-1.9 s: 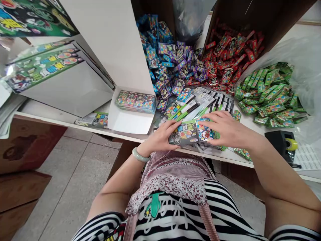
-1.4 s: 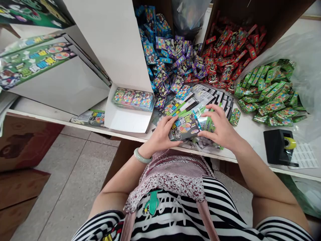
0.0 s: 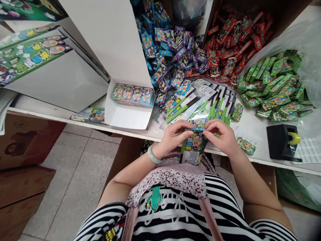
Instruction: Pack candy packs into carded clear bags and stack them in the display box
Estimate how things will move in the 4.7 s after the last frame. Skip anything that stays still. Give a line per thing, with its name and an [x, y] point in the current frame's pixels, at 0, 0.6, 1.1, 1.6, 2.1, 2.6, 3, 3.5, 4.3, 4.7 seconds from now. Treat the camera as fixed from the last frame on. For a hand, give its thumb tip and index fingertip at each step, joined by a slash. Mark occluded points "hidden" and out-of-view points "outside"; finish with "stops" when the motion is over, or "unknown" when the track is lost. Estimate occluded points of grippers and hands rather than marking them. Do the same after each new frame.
carded clear bag filled with candy packs: [194, 145] [194, 146] [196, 143] [200, 145] [194, 144] [193, 144] [144, 104] [130, 93] [134, 92] [134, 92]
white sticker sheet: [247, 140] [247, 140] [247, 140] [247, 140] [247, 140] [247, 140] [247, 140] [247, 140] [247, 140] [254, 138]
left hand: [193, 132]/[192, 128] [191, 135]/[191, 133] [189, 127]/[189, 125] [197, 129]/[195, 128] [193, 126]/[193, 128] [195, 132]/[192, 125] [138, 120]/[139, 109] [139, 109]/[142, 96] [232, 130]/[235, 128] [234, 129]/[239, 125]
right hand: [203, 132]/[206, 132] [200, 135]/[199, 135] [242, 126]/[241, 125] [239, 127]/[239, 129] [197, 125]/[199, 128] [194, 127]/[196, 125] [205, 119]/[204, 118] [218, 133]/[216, 131] [248, 148]/[250, 142] [246, 150]/[248, 145]

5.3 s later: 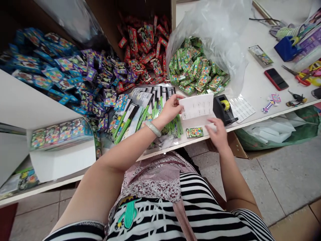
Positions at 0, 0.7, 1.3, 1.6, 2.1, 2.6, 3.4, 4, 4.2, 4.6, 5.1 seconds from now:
white sticker sheet: [197, 106] [181, 114] [171, 121] [169, 131] [165, 138] [162, 137] [160, 139] [162, 140] [162, 139] [162, 140] [162, 142]
left hand: [182, 107]/[183, 99] [169, 113]/[160, 107] [158, 116]/[160, 111] [156, 118]/[156, 118] [154, 118]/[152, 120] [157, 123]/[155, 124] [154, 123]/[152, 127] [156, 124]/[155, 125] [156, 125]/[155, 126] [155, 123]/[151, 129] [162, 128]/[156, 132]
right hand: [206, 124]/[205, 119] [193, 112]/[196, 105] [184, 116]/[183, 111] [183, 116]/[183, 115] [179, 118]/[183, 121] [174, 123]/[177, 125] [170, 126]/[175, 126] [169, 123]/[173, 124] [170, 126]/[169, 118] [172, 124]/[173, 125] [166, 125]/[164, 122]

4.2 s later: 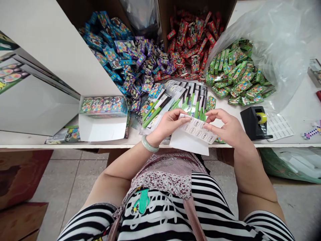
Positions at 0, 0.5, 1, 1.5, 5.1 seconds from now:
white sticker sheet: [193, 135] [192, 135] [192, 137] [193, 136] [197, 142]
left hand: [192, 119]/[187, 120] [191, 118]/[183, 122] [196, 124]/[187, 127] [194, 121]/[186, 125] [193, 128]/[189, 133]
right hand: [203, 124]/[204, 117] [205, 123]/[205, 124] [199, 122]/[197, 118] [211, 128]/[211, 115] [183, 121]/[188, 121]

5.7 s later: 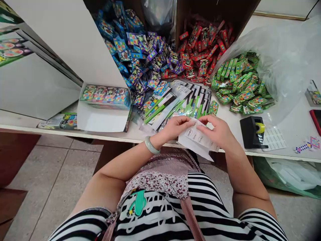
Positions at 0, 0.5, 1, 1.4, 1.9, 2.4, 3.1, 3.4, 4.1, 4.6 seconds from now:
white sticker sheet: [198, 139] [200, 141] [201, 138] [214, 132] [233, 134] [222, 115] [230, 131] [229, 130] [222, 131] [216, 131]
green candy pack: hidden hidden hidden hidden hidden [217, 140] [227, 137] [221, 135] hidden hidden
left hand: [195, 123]/[190, 128] [196, 126]/[188, 130] [196, 125]/[187, 130] [198, 120]/[191, 124] [213, 121]/[207, 117] [202, 107]/[198, 105] [215, 125]/[217, 122] [213, 124]/[219, 118] [157, 110]/[153, 101] [164, 124]/[167, 118]
right hand: [198, 125]/[197, 123] [199, 124]/[198, 125] [200, 125]/[199, 117] [218, 140]/[219, 128] [232, 130]/[230, 131] [214, 145]/[214, 136] [227, 136]/[225, 133] [224, 136]/[222, 135] [201, 119]/[199, 119] [170, 102]/[173, 95]

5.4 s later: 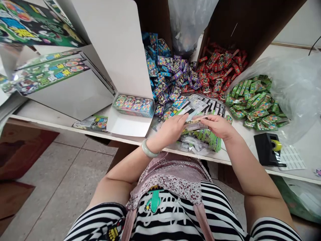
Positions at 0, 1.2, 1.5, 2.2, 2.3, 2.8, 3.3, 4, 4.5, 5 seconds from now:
clear bag with green and black card: [193, 123] [187, 143] [189, 148] [187, 150] [186, 150] [185, 151] [184, 152] [193, 149] stops
left hand: [185, 126]/[189, 116] [183, 126]/[180, 114] [185, 134]/[185, 123] [182, 130]/[181, 129] [182, 130]/[182, 120] [185, 130]/[181, 128] [181, 136]/[180, 133] [193, 134]/[192, 132] stops
right hand: [199, 120]/[195, 122] [196, 141]/[201, 129] [201, 138]/[203, 127] [201, 132]/[202, 130] [200, 131]/[201, 124] [192, 132]/[194, 129] [194, 138]/[190, 136] [206, 133]/[203, 132] [249, 139]/[246, 136] [248, 148]/[246, 148]

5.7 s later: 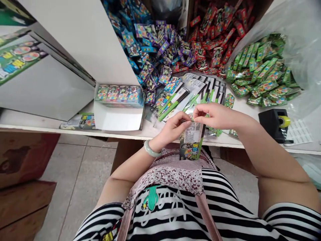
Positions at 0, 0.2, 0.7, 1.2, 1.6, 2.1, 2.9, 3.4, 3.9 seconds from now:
clear bag with green and black card: [192, 140] [191, 138] [190, 141] [172, 112] [173, 105] [179, 111] [185, 118] [184, 111] [172, 109]
green candy pack: [229, 101] [229, 101] [229, 101] [229, 101] [237, 103] [210, 105] [205, 117] [201, 110] hidden
left hand: [192, 122]/[190, 123] [191, 119]/[189, 121] [196, 125]/[191, 120] [156, 100]/[150, 97] [158, 108]/[150, 103] [177, 122]/[177, 99] [180, 128]/[182, 103] [181, 125]/[176, 98] [173, 122]/[165, 94]
right hand: [195, 119]/[196, 121] [193, 118]/[194, 119] [188, 124]/[188, 119] [230, 105]/[233, 93] [238, 99]/[242, 96] [207, 107]/[209, 95] [206, 125]/[197, 110] [196, 121]/[190, 108] [199, 64]/[203, 59]

